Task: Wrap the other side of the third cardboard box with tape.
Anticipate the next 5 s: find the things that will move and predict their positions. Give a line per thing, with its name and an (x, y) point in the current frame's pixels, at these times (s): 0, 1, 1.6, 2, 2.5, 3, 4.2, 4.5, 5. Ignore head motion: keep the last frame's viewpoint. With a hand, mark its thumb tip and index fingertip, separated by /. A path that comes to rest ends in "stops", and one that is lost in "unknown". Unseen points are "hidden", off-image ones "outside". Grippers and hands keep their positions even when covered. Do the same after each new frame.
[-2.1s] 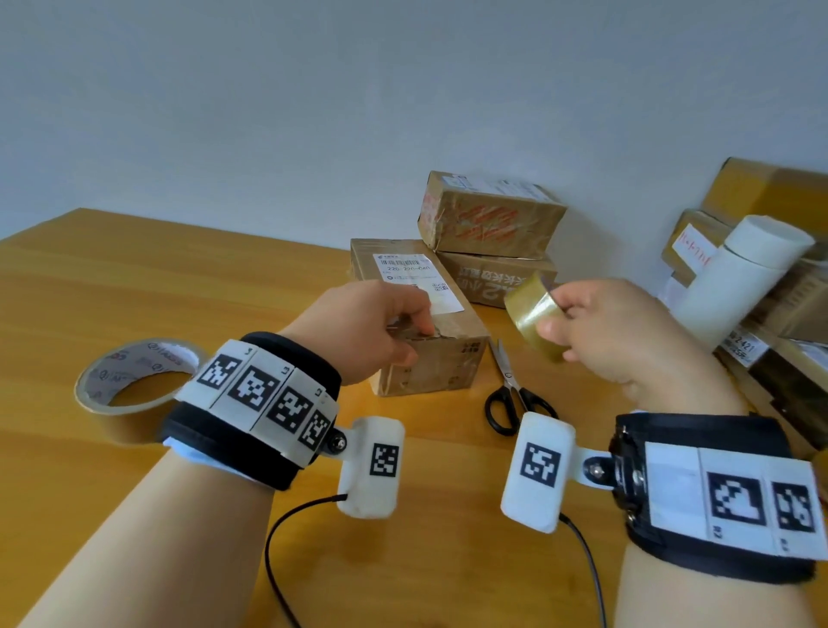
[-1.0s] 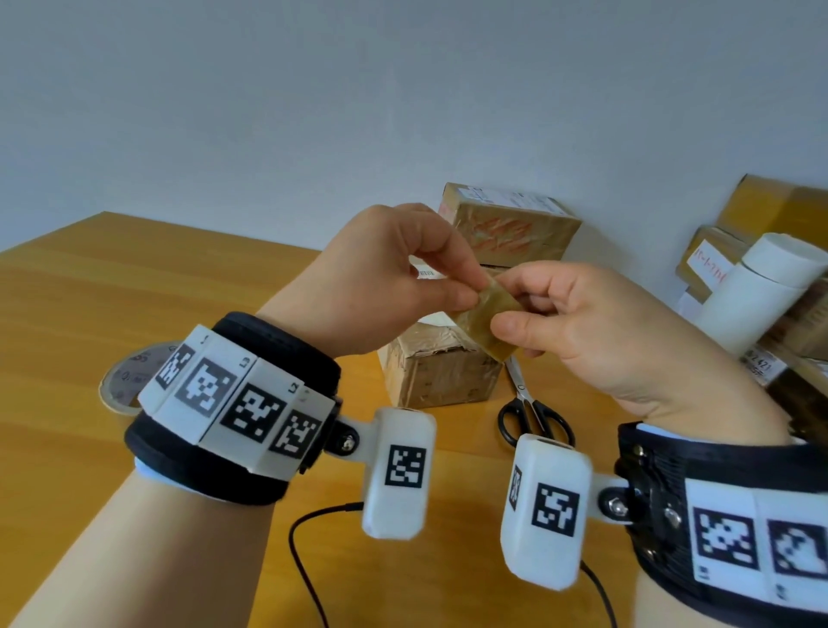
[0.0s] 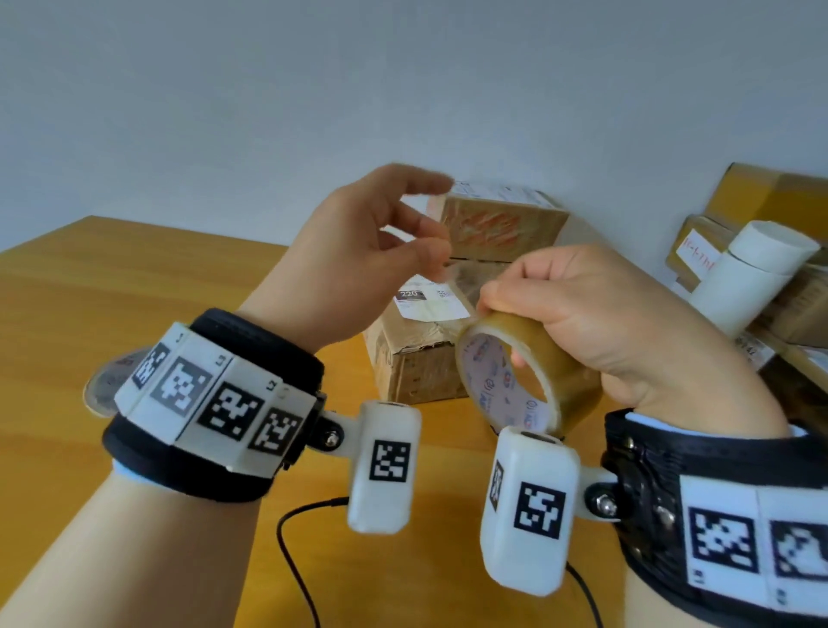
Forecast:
clear yellowish packing tape roll: (524, 375) (514, 390) (507, 397) (495, 411) (487, 414) (484, 415) (480, 415) stops
long cardboard box with white shipping label: (419, 334) (419, 334) (419, 334) (419, 334) (419, 334) (419, 334) (414, 308) stops
left hand: (441, 242)/(453, 182) (481, 272)/(452, 303) (458, 280)/(440, 283) (452, 288)/(428, 288) (444, 292)/(426, 295) (443, 295)/(426, 298) (448, 316)/(455, 311) (433, 322)/(464, 312) (421, 355)/(463, 318)
right hand: (478, 294)/(483, 315) (458, 318)/(466, 339) (436, 329)/(459, 314) (458, 326)/(459, 351) (455, 332)/(456, 356) (451, 335)/(450, 354) (449, 341)/(448, 365) (448, 339)/(450, 361) (447, 334)/(451, 360)

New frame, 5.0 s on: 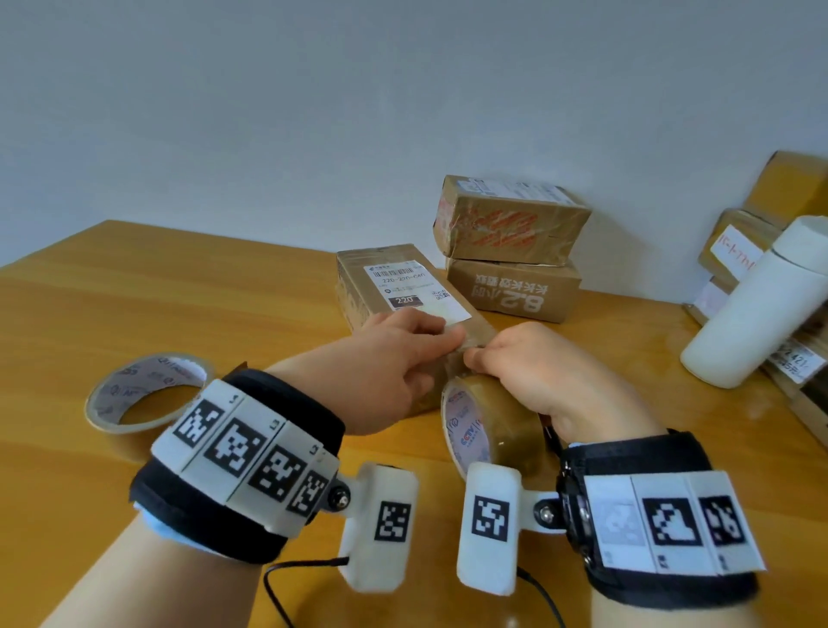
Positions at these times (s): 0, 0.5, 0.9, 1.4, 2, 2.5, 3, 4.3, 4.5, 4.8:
clear yellowish packing tape roll: (490, 426) (492, 426) (488, 429) (491, 388) (506, 224) (502, 158) (492, 150) (504, 169) (468, 181) (464, 201)
long cardboard box with white shipping label: (413, 321) (410, 325) (410, 327) (406, 314) (369, 272) (388, 266) (400, 270) (387, 289) (363, 290) (359, 288)
left hand: (429, 367)/(474, 327) (411, 370)/(481, 329) (418, 397)/(462, 318) (431, 348)/(464, 282) (390, 221)/(396, 170) (465, 303)/(396, 129) (443, 294)/(416, 154) (437, 259)/(386, 106) (410, 246)/(362, 104) (405, 238)/(373, 130)
right hand: (457, 344)/(462, 372) (457, 347)/(463, 370) (434, 415)/(458, 384) (449, 400)/(468, 318) (496, 267)/(560, 107) (505, 184)/(537, 94) (485, 179)/(501, 125) (575, 112)/(530, 172) (525, 137)/(501, 188) (526, 144)/(497, 212)

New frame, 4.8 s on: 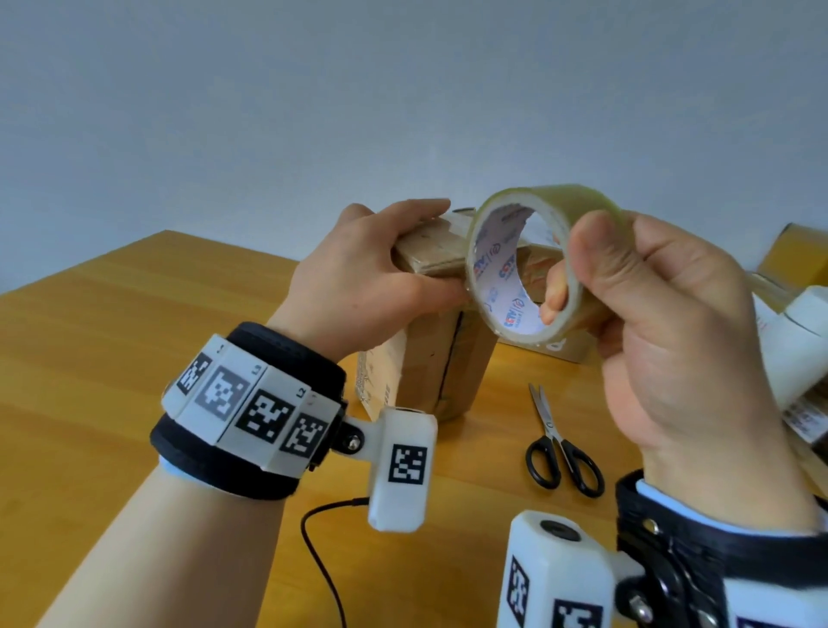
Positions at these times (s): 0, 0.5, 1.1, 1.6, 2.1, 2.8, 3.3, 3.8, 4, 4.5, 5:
clear yellowish packing tape roll: (545, 263) (506, 314) (495, 287) (448, 326) (458, 319) (473, 332) (486, 340) (482, 343) (476, 337) (509, 376) (511, 379)
long cardboard box with white shipping label: (431, 319) (419, 313) (442, 334) (457, 428) (465, 423) (470, 421) (474, 432) (480, 436) (475, 424) stops
left hand: (471, 280)/(448, 188) (436, 253)/(419, 200) (423, 235)/(418, 206) (399, 340)/(416, 326) (420, 347)/(423, 314) (449, 388)/(429, 307) (437, 408)/(449, 326) (449, 416)/(462, 331) (454, 403)/(462, 334) (465, 404)/(461, 327) (465, 414)/(471, 329)
right hand: (603, 230)/(568, 273) (531, 270)/(524, 321) (487, 355)/(491, 282) (444, 361)/(457, 322) (447, 358)/(459, 336) (489, 322)/(479, 337) (504, 319)/(485, 330) (487, 316)/(478, 343) (487, 313)/(480, 340) (512, 317)/(496, 352) (507, 305)/(492, 352)

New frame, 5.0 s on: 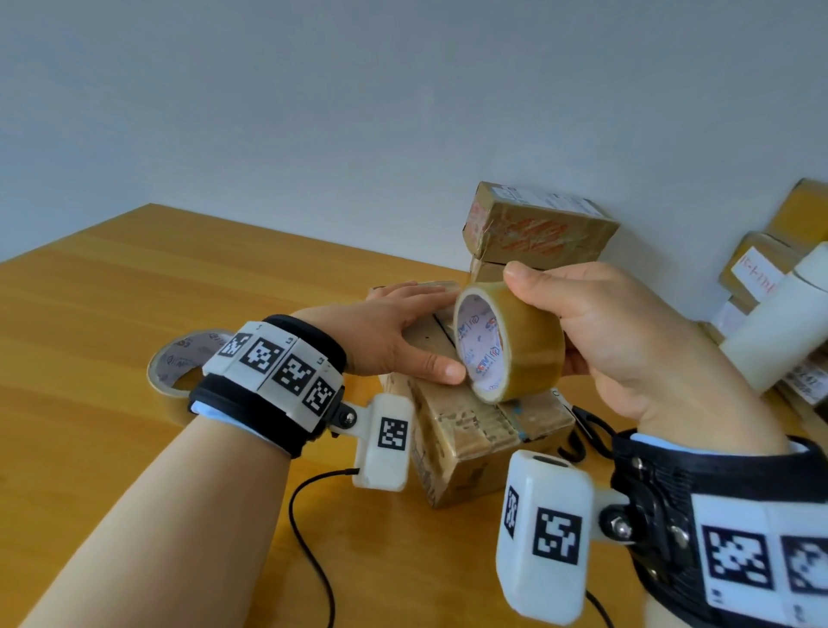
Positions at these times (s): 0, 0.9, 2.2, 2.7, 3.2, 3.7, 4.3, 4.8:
clear yellowish packing tape roll: (508, 341) (515, 332) (547, 346) (539, 335) (564, 359) (568, 363) (508, 325) (494, 317)
long cardboard box with white shipping label: (472, 392) (477, 382) (471, 369) (458, 359) (451, 354) (448, 356) (403, 329) (416, 323)
left hand: (461, 378)/(467, 294) (475, 396)/(485, 313) (491, 413)/(501, 304) (495, 398)/(482, 294) (478, 384)/(468, 292) (485, 404)/(483, 283) (441, 369)/(440, 284) (480, 392)/(455, 282)
right hand: (504, 263)/(488, 314) (498, 259)/(499, 317) (541, 261)/(520, 328) (532, 263)/(524, 327) (553, 277)/(548, 341) (545, 277)/(541, 335) (512, 265)/(499, 309) (502, 264)/(485, 300)

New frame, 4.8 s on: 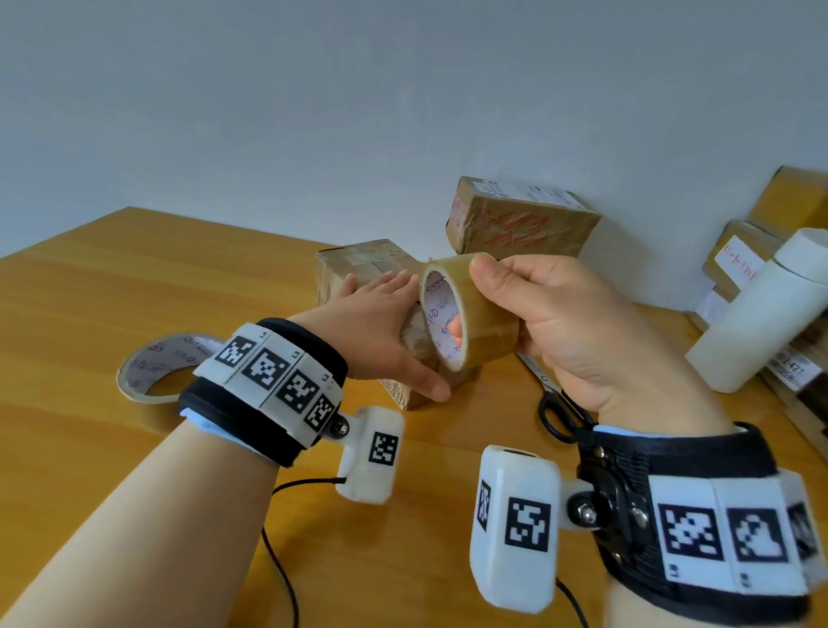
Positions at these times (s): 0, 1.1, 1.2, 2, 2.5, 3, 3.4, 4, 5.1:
clear yellowish packing tape roll: (468, 312) (488, 366) (485, 369) (482, 383) (473, 375) (474, 395) (465, 355) (500, 230) (522, 156)
long cardboard box with white shipping label: (395, 321) (400, 319) (400, 318) (418, 313) (400, 305) (401, 306) (394, 293) (402, 277) (403, 233)
left hand: (459, 389)/(436, 278) (431, 370)/(425, 269) (431, 370)/(426, 271) (436, 364)/(481, 301) (427, 348)/(462, 287) (425, 346)/(478, 301) (406, 320)/(453, 263) (424, 259)/(451, 179) (434, 263)/(453, 114)
right hand: (474, 259)/(460, 295) (481, 316)/(470, 350) (477, 321)/(469, 356) (478, 342)/(462, 371) (470, 339)/(459, 362) (467, 345)/(458, 376) (466, 320)/(452, 344) (556, 222)/(528, 216) (540, 200)/(543, 174)

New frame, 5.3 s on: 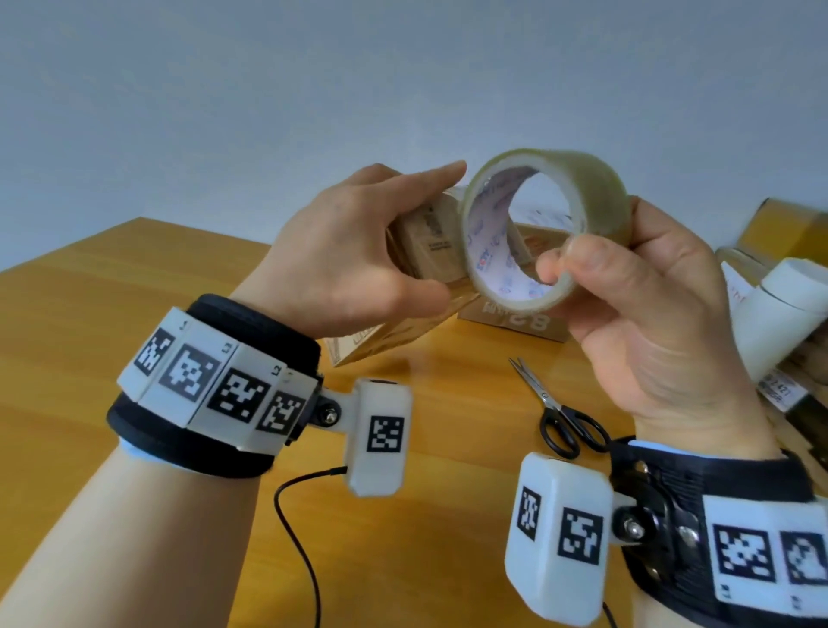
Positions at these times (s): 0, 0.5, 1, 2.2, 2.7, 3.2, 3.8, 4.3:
clear yellowish packing tape roll: (545, 230) (557, 233) (529, 243) (448, 274) (434, 291) (437, 309) stops
long cardboard box with white shipping label: (420, 274) (431, 258) (426, 262) (422, 336) (422, 366) (443, 400) stops
left hand: (447, 292)/(459, 160) (457, 273)/(461, 166) (439, 205)/(430, 132) (375, 226)/(392, 209) (364, 263)/(378, 254) (419, 372)/(421, 309) (412, 366)/(418, 303) (410, 362)/(427, 308)
right hand: (557, 250)/(568, 217) (592, 242)/(580, 212) (559, 251)/(552, 247) (463, 284)/(442, 277) (440, 334)/(437, 298) (443, 351)/(446, 302) (435, 338)/(441, 312) (441, 337)/(444, 310)

